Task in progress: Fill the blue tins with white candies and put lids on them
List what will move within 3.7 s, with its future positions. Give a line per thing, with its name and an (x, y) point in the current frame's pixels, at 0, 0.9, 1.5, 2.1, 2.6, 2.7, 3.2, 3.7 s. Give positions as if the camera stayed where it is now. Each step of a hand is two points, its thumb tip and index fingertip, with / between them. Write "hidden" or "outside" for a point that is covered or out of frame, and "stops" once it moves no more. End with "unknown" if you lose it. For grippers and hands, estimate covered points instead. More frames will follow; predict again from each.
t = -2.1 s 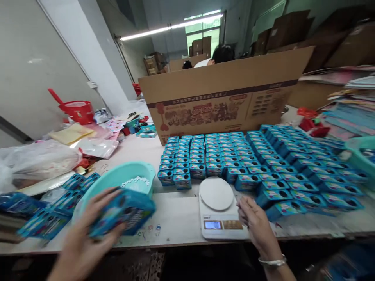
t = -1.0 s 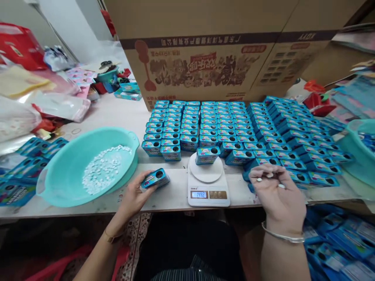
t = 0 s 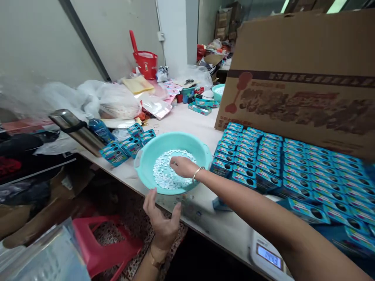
blue candy tin: (347, 240) (347, 240) (347, 240) (312, 211) (309, 208) (309, 209) (311, 214) (313, 214)
handful of white candies: hidden (169, 166) (211, 157) (361, 214) (367, 215) (366, 214) outside outside
left hand: (178, 202)/(159, 190) (170, 193)/(147, 177) (174, 198)/(146, 184) (317, 223)/(318, 201) (318, 221)/(321, 210) (320, 222)/(322, 211) (326, 228)/(319, 205) (326, 229)/(320, 204)
right hand: (172, 165)/(171, 168) (165, 159)/(160, 163) (213, 146)/(213, 147) outside/(371, 204) outside/(369, 206) outside/(369, 206) outside outside

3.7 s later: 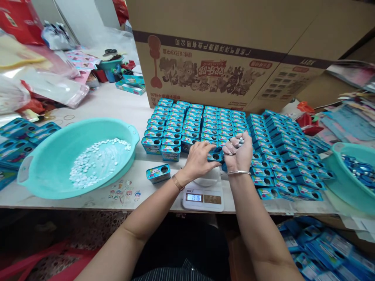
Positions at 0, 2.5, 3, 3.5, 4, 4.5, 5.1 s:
blue candy tin: (213, 157) (209, 159) (209, 159) (205, 160) (169, 156) (151, 152) (150, 152)
blue candy tin: (158, 173) (158, 173) (158, 173) (158, 173) (158, 173) (158, 173) (187, 171)
handful of white candies: (239, 141) hidden (255, 170) (253, 170) (251, 171) (248, 171) (247, 172)
left hand: (220, 163)/(217, 148) (218, 148)/(215, 151) (213, 159)/(213, 136) (203, 162)/(205, 157) (167, 163)/(171, 159) (150, 159)/(150, 145) (178, 176)/(184, 153)

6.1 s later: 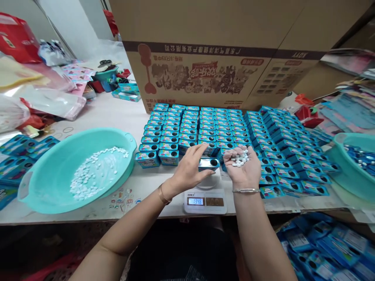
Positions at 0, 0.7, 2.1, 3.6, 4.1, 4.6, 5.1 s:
handful of white candies: (239, 158) (228, 152) (227, 154) (261, 164) (265, 175) (264, 177) hidden
left hand: (213, 171)/(212, 145) (219, 169)/(216, 157) (217, 168)/(217, 159) (207, 169)/(206, 154) (196, 161)/(198, 156) (210, 161)/(212, 164) (198, 156)/(201, 155)
right hand: (248, 145)/(245, 150) (243, 133)/(233, 145) (241, 137)/(233, 149) (264, 150)/(265, 160) (266, 162)/(268, 171) (267, 164)/(266, 173) (233, 154)/(228, 160)

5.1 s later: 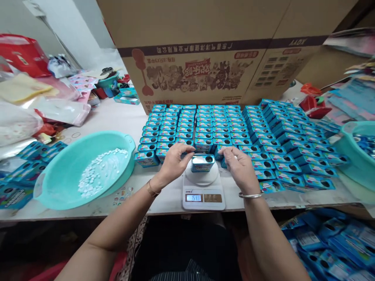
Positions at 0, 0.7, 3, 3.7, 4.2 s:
blue candy tin: (203, 163) (203, 162) (161, 164) stops
blue candy tin: hidden hidden (2, 138) (202, 164) (203, 158)
blue candy tin: hidden hidden (39, 145) (118, 174) (151, 186)
left hand: (192, 153)/(195, 152) (198, 165)/(198, 152) (5, 153)/outside (205, 173)/(209, 159) (154, 189)/(157, 179)

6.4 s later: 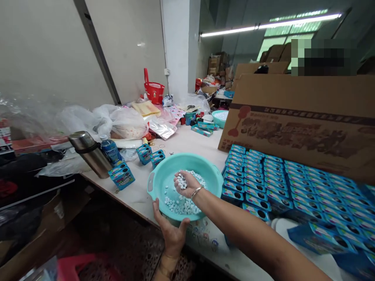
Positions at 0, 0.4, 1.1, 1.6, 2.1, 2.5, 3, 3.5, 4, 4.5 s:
blue candy tin: (319, 238) (319, 238) (326, 235) (323, 234) (331, 239) (324, 240) stops
handful of white candies: (181, 182) (271, 184) outside (374, 240) outside outside outside outside outside outside
left hand: (186, 218)/(155, 202) (243, 252)/(220, 220) (340, 249)/(338, 233) (341, 248)/(339, 234) (352, 256)/(335, 226) (332, 246)/(323, 221) (326, 243)/(326, 229) (335, 236)/(333, 230) (320, 233)/(323, 239) (221, 175)/(212, 175)
right hand: (179, 172)/(178, 174) (269, 171)/(274, 176) outside outside outside outside outside outside outside outside

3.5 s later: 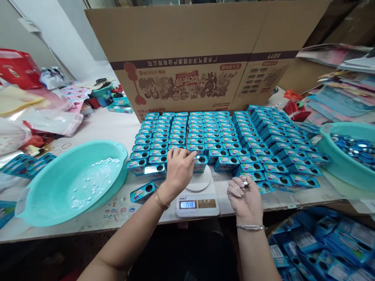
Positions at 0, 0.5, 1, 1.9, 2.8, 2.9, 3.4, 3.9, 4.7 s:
blue candy tin: (197, 164) (197, 164) (197, 164) (197, 165) (133, 177) (129, 177) (130, 173) stops
blue candy tin: (143, 193) (143, 193) (143, 193) (143, 193) (143, 193) (143, 193) (165, 182) (195, 167) (195, 167)
handful of white candies: (244, 183) (243, 184) (246, 190) (248, 198) (237, 196) (236, 195) (235, 190) (236, 181) (217, 159)
left hand: (195, 160)/(198, 155) (192, 161)/(197, 164) (100, 154)/(96, 158) (196, 165)/(197, 158) (133, 177)/(138, 168) (133, 175)/(137, 166) (166, 186)/(165, 176) (188, 172)/(167, 138) (198, 174)/(191, 152)
right hand: (243, 176)/(246, 182) (241, 178)/(244, 184) (242, 181)/(246, 186) (241, 191)/(249, 189) (231, 188)/(238, 190) (230, 186)/(237, 190) (232, 182)/(236, 185) (238, 175)/(239, 175) (220, 149)/(219, 152)

